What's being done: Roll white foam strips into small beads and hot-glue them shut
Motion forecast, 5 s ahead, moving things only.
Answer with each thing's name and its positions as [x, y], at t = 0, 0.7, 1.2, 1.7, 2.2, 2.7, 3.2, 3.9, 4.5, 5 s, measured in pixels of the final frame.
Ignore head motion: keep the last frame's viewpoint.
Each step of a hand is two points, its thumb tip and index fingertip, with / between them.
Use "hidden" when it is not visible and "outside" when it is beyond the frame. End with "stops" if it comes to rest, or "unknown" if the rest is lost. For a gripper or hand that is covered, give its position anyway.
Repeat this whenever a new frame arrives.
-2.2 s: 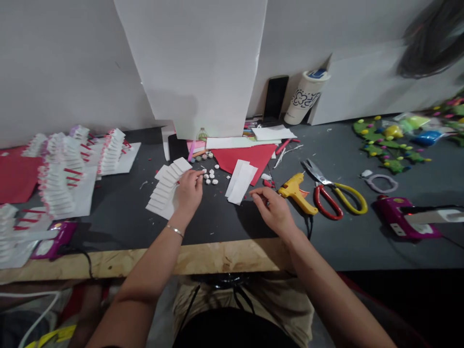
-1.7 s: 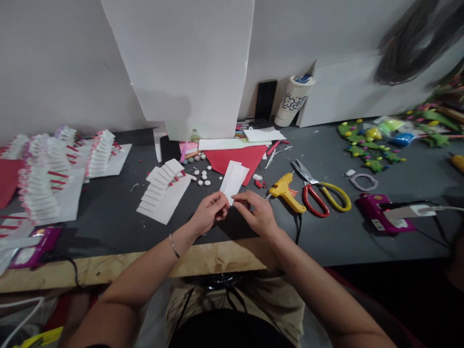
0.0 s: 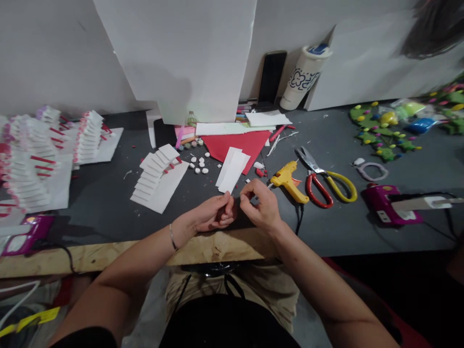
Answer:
white foam strip: [229, 167] [229, 167] [229, 167] [230, 166] [224, 157] [198, 188] [193, 189] stops
left hand: [232, 192]/[227, 213] [231, 191]/[226, 216] [234, 194]/[228, 205] [227, 181]/[223, 179] [215, 163]/[216, 164] [200, 185]/[201, 188] [259, 201]/[260, 204] [255, 198]/[251, 212] [133, 296]/[129, 321] [113, 300]/[126, 287]
right hand: [244, 197]/[244, 202] [233, 197]/[231, 202] [240, 195]/[246, 207] [270, 171]/[270, 169] [334, 161]/[307, 141] [321, 161]/[281, 144] [302, 166]/[263, 150] [303, 167]/[256, 156] [286, 175]/[277, 179] [205, 193]/[206, 196]

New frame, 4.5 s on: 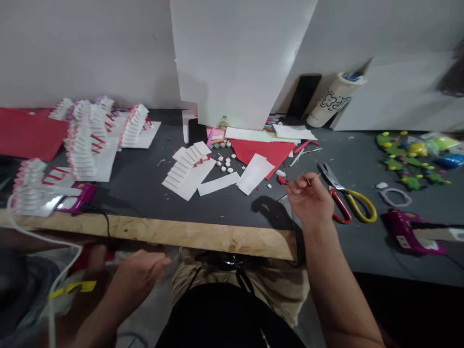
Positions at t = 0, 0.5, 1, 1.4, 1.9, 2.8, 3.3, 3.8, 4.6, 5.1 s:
white foam strip: [218, 184] [220, 184] [216, 187] [233, 206] [233, 211] [234, 214] stops
left hand: [166, 259]/[158, 279] [149, 258]/[157, 252] [210, 203]/[212, 187] [215, 208]/[224, 206] [219, 211]/[223, 212] [212, 215]/[216, 216] [209, 212]/[209, 217] [209, 212]/[210, 215] [218, 217]/[216, 218] [217, 214]/[216, 218]
right hand: [319, 180]/[307, 182] [232, 186]/[231, 190] [220, 190]/[220, 189] [249, 206]/[243, 209] [245, 213]/[241, 213] [254, 217]/[252, 219] [257, 215]/[257, 218] [255, 213]/[256, 214] [252, 214]/[252, 218] [255, 213]/[256, 217]

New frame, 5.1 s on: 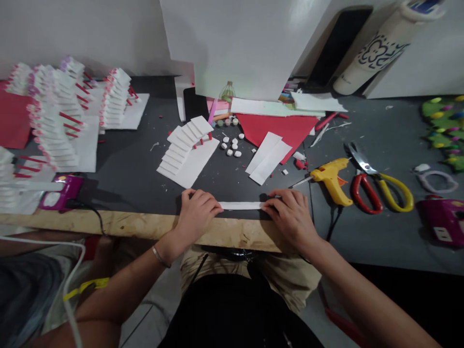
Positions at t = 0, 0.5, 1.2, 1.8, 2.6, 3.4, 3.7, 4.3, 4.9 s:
white foam strip: [241, 206] [244, 205] [243, 206] [243, 204] [247, 190] [251, 151] [254, 157] [271, 160] [273, 160]
left hand: [221, 207]/[220, 211] [221, 206]/[217, 206] [226, 207]/[223, 208] [226, 199]/[223, 201] [229, 196]/[238, 184] [235, 169]/[240, 167] [231, 170]/[237, 169] [234, 168]/[233, 169] [235, 166]/[237, 163]
right hand: [266, 204]/[266, 207] [262, 202]/[267, 204] [263, 207]/[258, 207] [261, 198]/[262, 200] [272, 189]/[268, 197] [248, 165]/[248, 156] [234, 167]/[236, 161] [248, 160]/[248, 161] [251, 159]/[251, 160]

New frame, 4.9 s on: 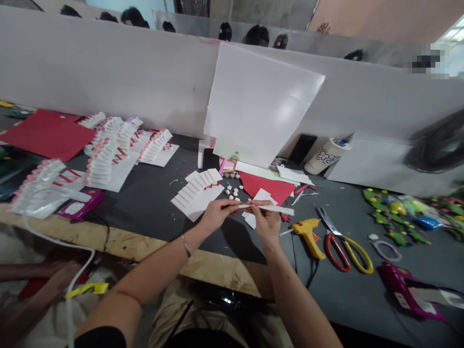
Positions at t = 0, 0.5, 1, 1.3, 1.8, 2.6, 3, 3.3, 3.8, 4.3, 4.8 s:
white foam strip: [267, 208] [263, 219] [254, 227] [261, 218] [260, 216] [260, 206] [263, 211] [265, 213] [270, 216] [271, 225] [272, 225]
left hand: [239, 207]/[241, 205] [240, 205]/[238, 205] [239, 204]/[234, 203] [239, 209]/[239, 208] [245, 216]/[243, 211] [243, 216]/[244, 216] [245, 217]/[243, 216] [248, 218]/[245, 219] [247, 215]/[249, 218] [248, 217]/[247, 217] [251, 220]/[244, 216]
right hand: [252, 204]/[251, 205] [248, 211]/[245, 211] [241, 218]/[235, 218] [246, 210]/[240, 211] [250, 207]/[245, 206] [245, 203]/[245, 205] [245, 206]/[244, 207] [248, 205]/[247, 206] [254, 206]/[252, 207] [256, 210]/[256, 212] [257, 210]/[256, 212]

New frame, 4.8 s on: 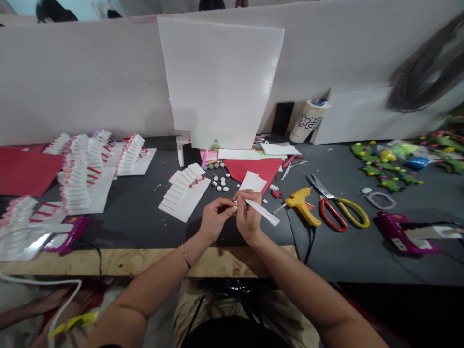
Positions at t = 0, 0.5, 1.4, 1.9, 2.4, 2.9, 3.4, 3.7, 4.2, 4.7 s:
white foam strip: [259, 209] [259, 208] [257, 217] [256, 209] [252, 198] [253, 200] [254, 202] [251, 199] [249, 200] [247, 197]
left hand: [237, 209]/[231, 207] [237, 209]/[233, 205] [236, 212]/[229, 209] [234, 206]/[233, 204] [229, 201]/[228, 200] [230, 202]/[229, 204] [232, 204]/[228, 201] [231, 201]/[226, 200] [226, 199]/[228, 198] [228, 199]/[226, 197]
right hand: [241, 198]/[240, 200] [240, 197]/[240, 200] [238, 203]/[237, 205] [239, 197]/[238, 199] [232, 197]/[230, 194] [233, 197]/[230, 197] [234, 198]/[231, 196] [231, 198]/[229, 196] [229, 196]/[228, 198] [226, 197]/[228, 197]

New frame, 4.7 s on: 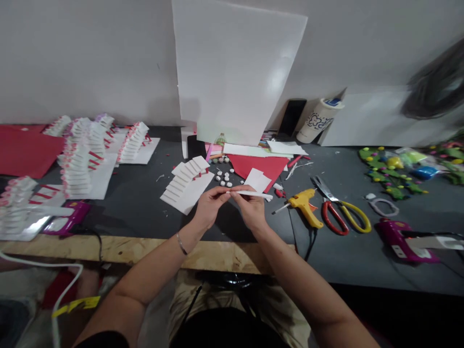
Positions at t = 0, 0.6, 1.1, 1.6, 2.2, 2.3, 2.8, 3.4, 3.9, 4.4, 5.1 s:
right hand: [231, 192]/[232, 192] [232, 192]/[234, 192] [229, 193]/[231, 195] [230, 194]/[238, 197] [231, 194]/[235, 199] [230, 193]/[236, 199] [229, 195]/[235, 199] [230, 194]/[238, 199] [231, 194]/[236, 198] [229, 194]/[237, 199] [232, 191]/[240, 198]

